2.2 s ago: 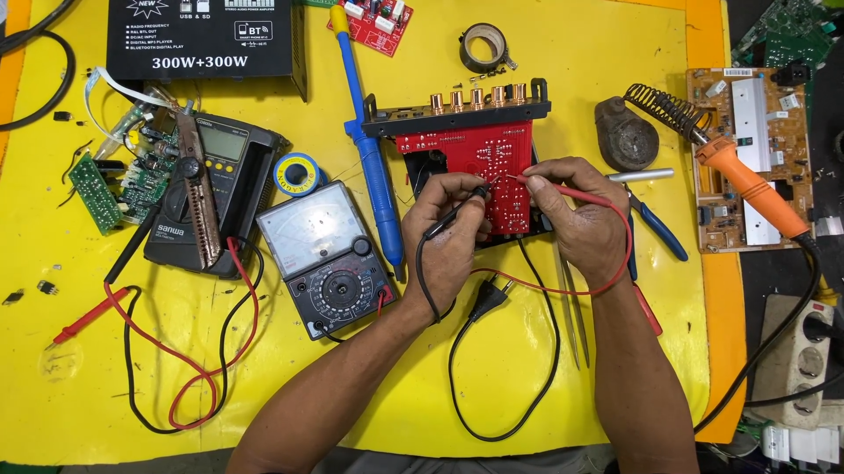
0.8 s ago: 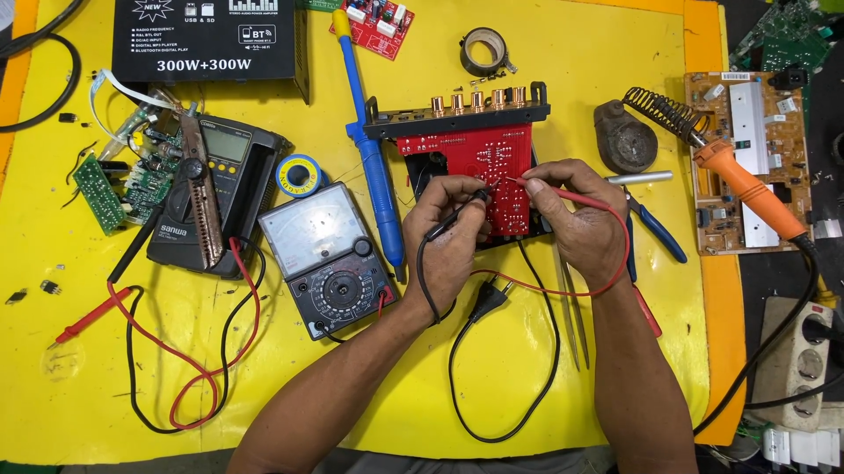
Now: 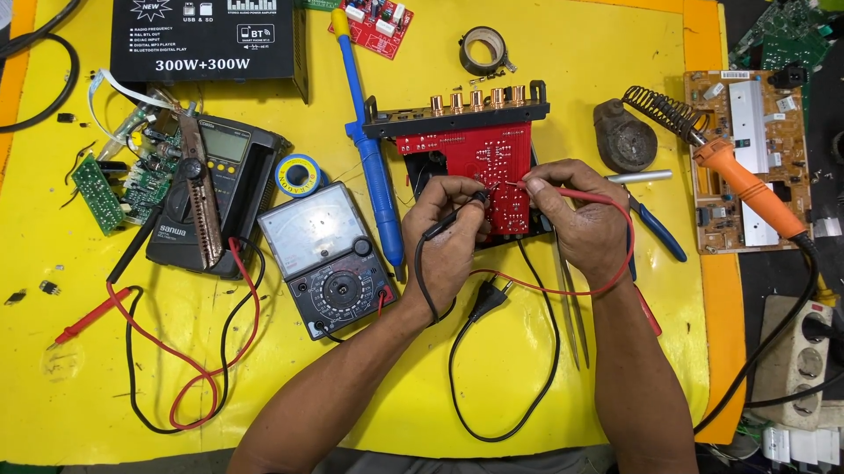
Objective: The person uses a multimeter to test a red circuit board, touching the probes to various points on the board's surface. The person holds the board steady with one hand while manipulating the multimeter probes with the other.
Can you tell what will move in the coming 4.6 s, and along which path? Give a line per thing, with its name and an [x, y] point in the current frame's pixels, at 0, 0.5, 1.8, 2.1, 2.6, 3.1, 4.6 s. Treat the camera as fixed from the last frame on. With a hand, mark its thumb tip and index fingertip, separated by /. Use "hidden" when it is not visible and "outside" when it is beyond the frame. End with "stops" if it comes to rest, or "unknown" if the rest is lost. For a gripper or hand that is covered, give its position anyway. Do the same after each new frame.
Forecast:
right hand: [530, 180]/[528, 173] [529, 181]/[529, 176] [531, 183]/[530, 181] [530, 183]/[531, 183] [519, 186]/[519, 177] [514, 189]/[515, 180] [515, 191]/[517, 190]

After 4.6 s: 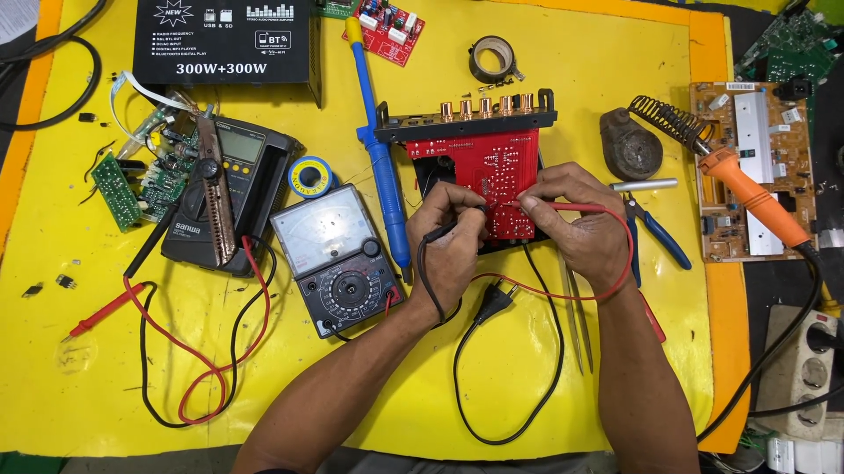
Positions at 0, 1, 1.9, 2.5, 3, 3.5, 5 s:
black multimeter probe: [448, 228] [448, 215] [444, 214] [443, 215] [439, 212] [438, 213] [449, 201]
left hand: [474, 211]/[480, 203] [474, 211]/[481, 205] [471, 210]/[479, 204] [471, 210]/[479, 203] [468, 204]/[474, 196] [467, 204]/[474, 199] [475, 186]/[469, 164]
right hand: [523, 196]/[524, 195] [525, 199]/[525, 196] [522, 200]/[524, 197] [524, 196]/[525, 190] [514, 197]/[516, 189] [513, 199]/[513, 192] [537, 189]/[541, 170]

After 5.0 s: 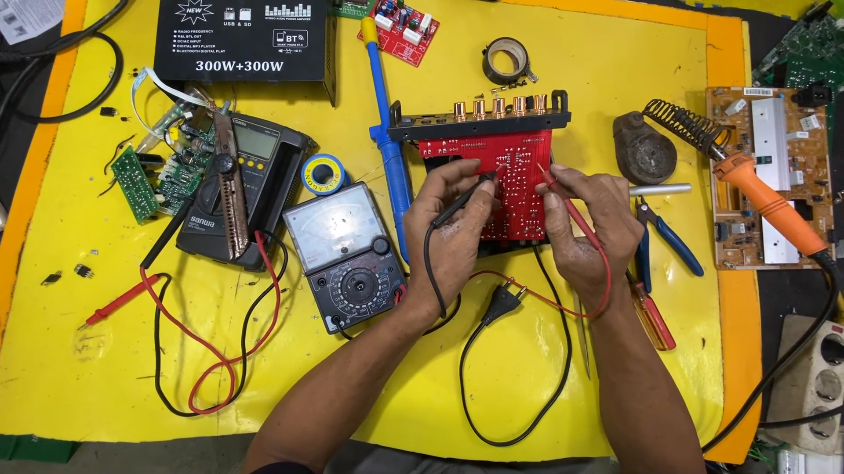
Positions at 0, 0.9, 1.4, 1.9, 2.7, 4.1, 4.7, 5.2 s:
red multimeter probe: [564, 201] [547, 216] [546, 215] [548, 216] [551, 213] [550, 220] stops
left hand: [486, 186]/[481, 165] [486, 189]/[486, 182] [484, 190]/[485, 182] [484, 190]/[485, 183] [485, 184]/[486, 180] [492, 196]/[490, 186] stops
right hand: [548, 191]/[553, 172] [525, 199]/[523, 192] [525, 198]/[524, 191] [525, 200]/[525, 192] [527, 194]/[527, 183] [528, 203]/[527, 190] [523, 208]/[525, 193] [519, 209]/[526, 191]

